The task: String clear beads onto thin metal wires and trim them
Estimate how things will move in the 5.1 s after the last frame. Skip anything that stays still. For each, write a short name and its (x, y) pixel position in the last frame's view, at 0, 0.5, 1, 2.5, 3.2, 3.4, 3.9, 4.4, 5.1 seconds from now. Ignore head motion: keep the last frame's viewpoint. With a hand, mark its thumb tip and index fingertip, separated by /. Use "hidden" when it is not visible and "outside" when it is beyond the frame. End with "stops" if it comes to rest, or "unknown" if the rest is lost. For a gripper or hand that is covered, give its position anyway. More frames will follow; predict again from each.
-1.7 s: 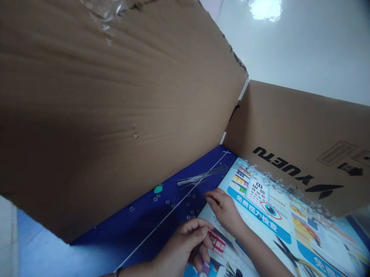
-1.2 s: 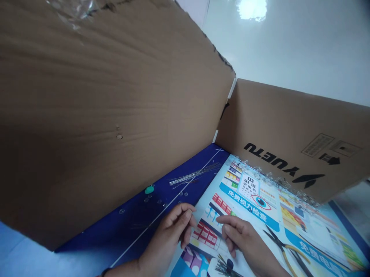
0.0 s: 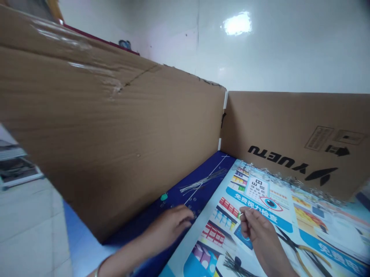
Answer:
thin metal wire: (238, 213) (241, 212) (241, 212) (303, 204) (308, 213) (300, 213) (269, 228) (248, 215) (248, 223)
clear bead: hidden hidden hidden hidden hidden (295, 270) (259, 226) (240, 209) (248, 225)
left hand: (188, 223)/(195, 224) (138, 218)/(147, 217) (165, 205)/(170, 200) (253, 242)/(245, 237) outside/(293, 270) (297, 269)/(286, 262) (258, 218)/(267, 239) (236, 204)/(237, 201) (247, 230)/(252, 229)
right hand: (249, 210)/(242, 211) (250, 210)/(244, 209) (251, 210)/(244, 210) (318, 203)/(305, 202) (318, 216)/(310, 221) (309, 216)/(304, 223) (292, 230)/(283, 234) (261, 218)/(255, 221) (255, 226)/(250, 226)

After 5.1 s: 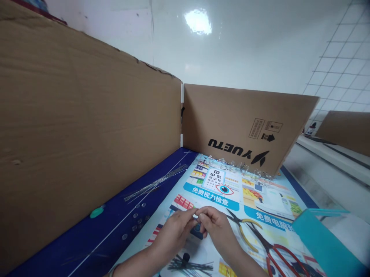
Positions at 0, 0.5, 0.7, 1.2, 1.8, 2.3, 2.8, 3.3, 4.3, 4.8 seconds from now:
thin metal wire: (195, 214) (197, 216) (200, 219) (203, 222) (202, 222) (202, 223) (202, 224) (203, 221) (206, 222) (207, 223)
clear bead: (195, 215) (200, 215) (204, 222) (210, 224) (210, 222) (210, 223) (209, 222) (201, 225) (199, 226) (201, 229)
left hand: (195, 220)/(201, 218) (191, 219)/(197, 221) (193, 222)/(199, 224) (194, 229)/(199, 231) (194, 230)/(200, 231) (192, 231)/(197, 234) (191, 231)/(197, 234) (196, 230)/(206, 217) (196, 229)/(203, 223) (196, 232)/(205, 227)
right hand: (199, 215)/(197, 216) (200, 218)/(202, 209) (207, 221)/(207, 216) (210, 222)/(210, 220) (214, 220)/(211, 217) (213, 223)/(210, 218) (210, 226)/(209, 217) (209, 229)/(210, 208) (226, 237)/(217, 235) (221, 234)/(216, 234)

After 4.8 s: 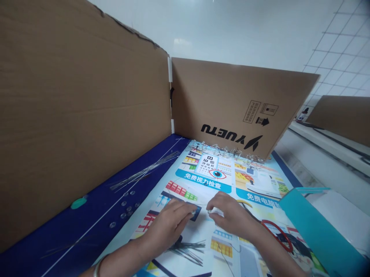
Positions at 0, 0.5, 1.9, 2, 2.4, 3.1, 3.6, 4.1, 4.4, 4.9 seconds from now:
thin metal wire: (200, 205) (199, 206) (196, 210) (196, 210) (196, 210) (199, 205) (193, 205) stops
clear bead: (209, 212) (208, 209) (196, 215) (196, 215) (197, 215) hidden hidden hidden hidden hidden
clear bead: hidden hidden hidden hidden hidden (210, 218) (201, 212) stops
left hand: (189, 215)/(198, 210) (189, 218)/(200, 214) (194, 217)/(200, 215) (194, 218)/(198, 217) (196, 220)/(199, 223) (194, 217)/(199, 222) (193, 219)/(199, 220) (192, 219)/(198, 220) (191, 220)/(198, 222) (191, 217)/(195, 223)
right hand: (214, 215)/(208, 215) (210, 213)/(208, 209) (203, 213)/(199, 213) (203, 214)/(200, 218) (204, 214)/(200, 215) (215, 219)/(211, 218) (205, 214)/(203, 211) (206, 215)/(204, 210) (206, 215)/(204, 211) (206, 216)/(202, 213)

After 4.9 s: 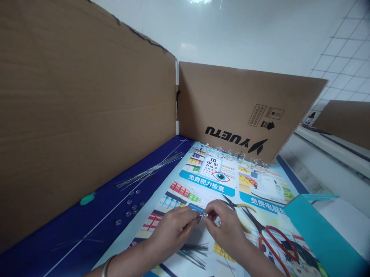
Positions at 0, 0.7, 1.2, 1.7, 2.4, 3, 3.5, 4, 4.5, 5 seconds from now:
thin metal wire: (197, 209) (198, 214) (198, 214) (201, 198) (205, 205) (198, 206) stops
clear bead: (205, 215) (198, 218) (197, 219) hidden hidden hidden hidden hidden hidden hidden
left hand: (195, 218)/(198, 225) (195, 222)/(202, 218) (196, 225)/(202, 217) (197, 219)/(200, 224) (196, 219)/(203, 218) (196, 219)/(199, 225) (195, 221)/(200, 225) (194, 221)/(201, 224) (194, 220)/(201, 224) (195, 220)/(198, 228)
right hand: (210, 218)/(206, 215) (205, 220)/(201, 223) (205, 221)/(202, 227) (215, 211)/(214, 217) (224, 222)/(220, 224) (210, 220)/(209, 218) (208, 221)/(212, 217) (208, 221)/(211, 217) (208, 220)/(211, 216) (205, 224)/(206, 220)

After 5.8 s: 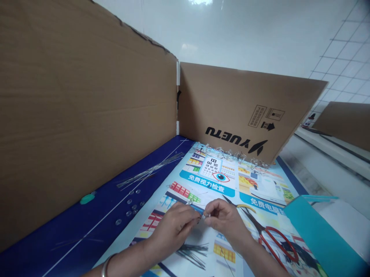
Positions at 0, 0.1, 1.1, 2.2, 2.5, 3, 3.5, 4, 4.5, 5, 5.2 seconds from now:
clear bead: (189, 203) (189, 203) (186, 202) (185, 201) (188, 204) hidden hidden hidden (168, 183) (183, 201) (182, 202)
left hand: (196, 220)/(201, 224) (195, 220)/(201, 224) (194, 219)/(200, 223) (193, 218)/(197, 225) (197, 220)/(200, 226) (200, 223)/(203, 213) (191, 203)/(195, 206) (180, 186)/(185, 190) (182, 191)/(187, 193) (196, 217)/(204, 219) (195, 219)/(203, 221)
right hand: (205, 222)/(208, 214) (206, 221)/(208, 214) (205, 219)/(207, 214) (207, 219)/(206, 214) (202, 223)/(202, 216) (204, 219)/(202, 220) (202, 216)/(198, 216) (153, 244)/(148, 244) (171, 241)/(160, 243) (213, 213)/(210, 205) (213, 212)/(210, 208)

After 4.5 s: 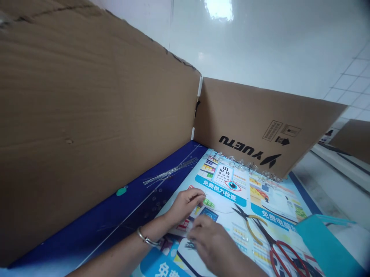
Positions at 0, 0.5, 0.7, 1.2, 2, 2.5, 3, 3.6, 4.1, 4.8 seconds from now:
thin metal wire: (217, 210) (213, 209) (212, 212) (210, 213) (209, 213) (209, 213) (212, 213) (216, 214) (220, 214) (220, 214)
clear bead: (191, 187) (203, 205) (202, 206) (202, 206) (201, 206) (202, 207) hidden hidden (208, 206) (208, 206)
clear bead: hidden (225, 218) (225, 220) (222, 223) (222, 223) (221, 225) (218, 226) (216, 226) hidden hidden
left hand: (204, 196)/(207, 198) (215, 221)/(222, 224) (213, 223)/(220, 226) (213, 226)/(217, 233) (210, 226)/(213, 233) (212, 224)/(217, 229) stops
right hand: (196, 239)/(187, 239) (231, 220)/(227, 212) (231, 219)/(228, 215) (226, 226)/(224, 217) (225, 226)/(224, 215) (221, 230)/(221, 217) (222, 227)/(221, 227) (222, 229)/(220, 231) (236, 232)/(231, 226) (247, 239)/(241, 239)

